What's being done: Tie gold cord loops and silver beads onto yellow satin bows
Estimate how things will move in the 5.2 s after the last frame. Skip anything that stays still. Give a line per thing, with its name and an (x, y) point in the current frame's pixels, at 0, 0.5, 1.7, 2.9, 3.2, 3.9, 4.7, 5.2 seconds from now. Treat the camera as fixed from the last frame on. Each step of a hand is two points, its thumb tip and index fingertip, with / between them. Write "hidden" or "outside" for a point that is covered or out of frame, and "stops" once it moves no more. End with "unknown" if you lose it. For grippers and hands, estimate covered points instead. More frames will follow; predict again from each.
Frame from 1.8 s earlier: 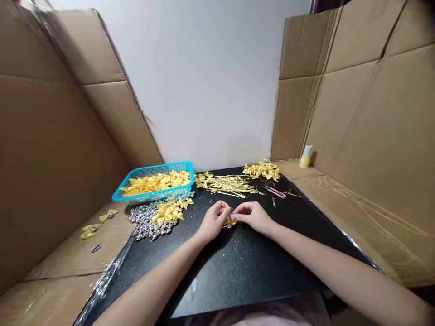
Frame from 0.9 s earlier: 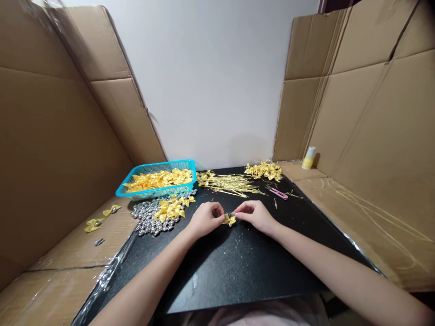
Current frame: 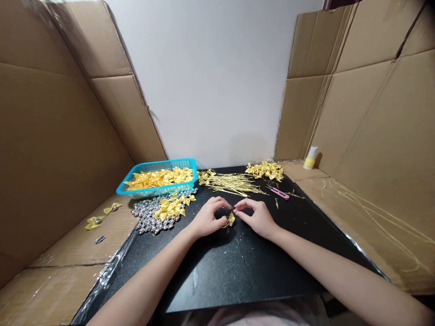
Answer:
left hand: (224, 218)/(233, 213) (223, 218)/(233, 220) (232, 225)/(231, 227) (230, 222)/(232, 221) (234, 225)/(233, 226) (237, 225)/(234, 227) (234, 224)/(230, 226) (229, 220)/(233, 218)

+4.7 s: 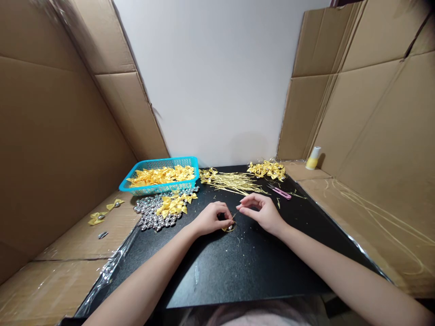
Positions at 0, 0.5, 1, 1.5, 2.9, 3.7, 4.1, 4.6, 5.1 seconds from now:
left hand: (235, 222)/(231, 224) (231, 218)/(235, 216) (238, 212)/(235, 217) (230, 226)/(231, 222) (232, 225)/(231, 227) (230, 223)/(233, 225) (226, 221)/(232, 224) stops

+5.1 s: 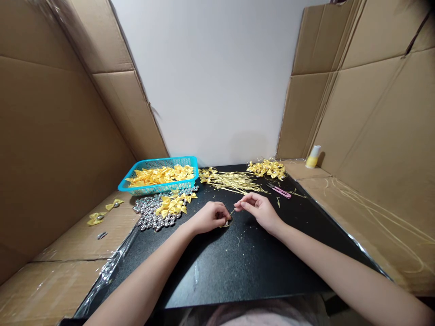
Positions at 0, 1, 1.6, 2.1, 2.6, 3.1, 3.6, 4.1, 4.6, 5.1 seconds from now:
gold cord: (232, 211) (233, 212) (233, 211) (232, 210) (231, 208) (233, 205) (233, 209) (230, 208) (222, 201) (223, 208)
left hand: (224, 221)/(230, 222) (228, 219)/(230, 220) (223, 217)/(228, 216) (229, 215)/(229, 217) (227, 213)/(227, 215) (226, 213)/(227, 215) (222, 208)/(225, 210) (232, 204)/(234, 206) (219, 189)/(222, 191) (216, 198)/(216, 196)
right hand: (240, 203)/(242, 204) (241, 202)/(242, 203) (241, 202)/(242, 203) (240, 202)/(242, 203) (241, 201)/(243, 202) (245, 195)/(247, 197) (244, 197)/(246, 198) (228, 199)/(228, 202) (230, 210)/(227, 211) (229, 214)/(227, 215)

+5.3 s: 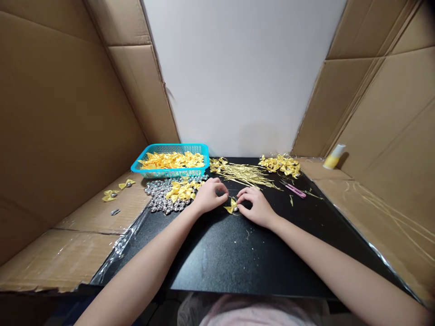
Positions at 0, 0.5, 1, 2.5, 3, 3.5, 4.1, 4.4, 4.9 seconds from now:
gold cord: (233, 199) (232, 199) (232, 199) (234, 198) (234, 199) (236, 213) stops
left hand: (227, 195)/(228, 195) (233, 205)/(232, 207) (233, 205)/(232, 207) (237, 206)/(235, 209) (237, 208)/(235, 210) (238, 207)/(236, 209) stops

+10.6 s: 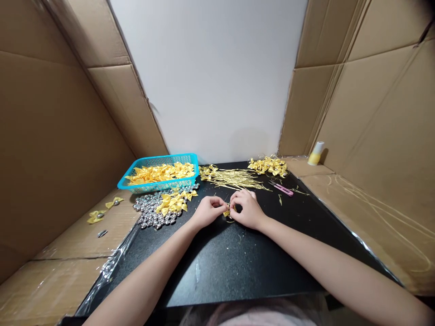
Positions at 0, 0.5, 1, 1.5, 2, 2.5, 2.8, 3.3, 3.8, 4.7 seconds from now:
right hand: (231, 209)/(232, 212) (230, 208)/(231, 210) (231, 207)/(233, 210) (231, 207)/(232, 209) (232, 208)/(233, 211) (230, 207)/(230, 208) (231, 208)/(232, 210) (231, 207)/(231, 209) (235, 206)/(236, 208) (238, 200)/(235, 202)

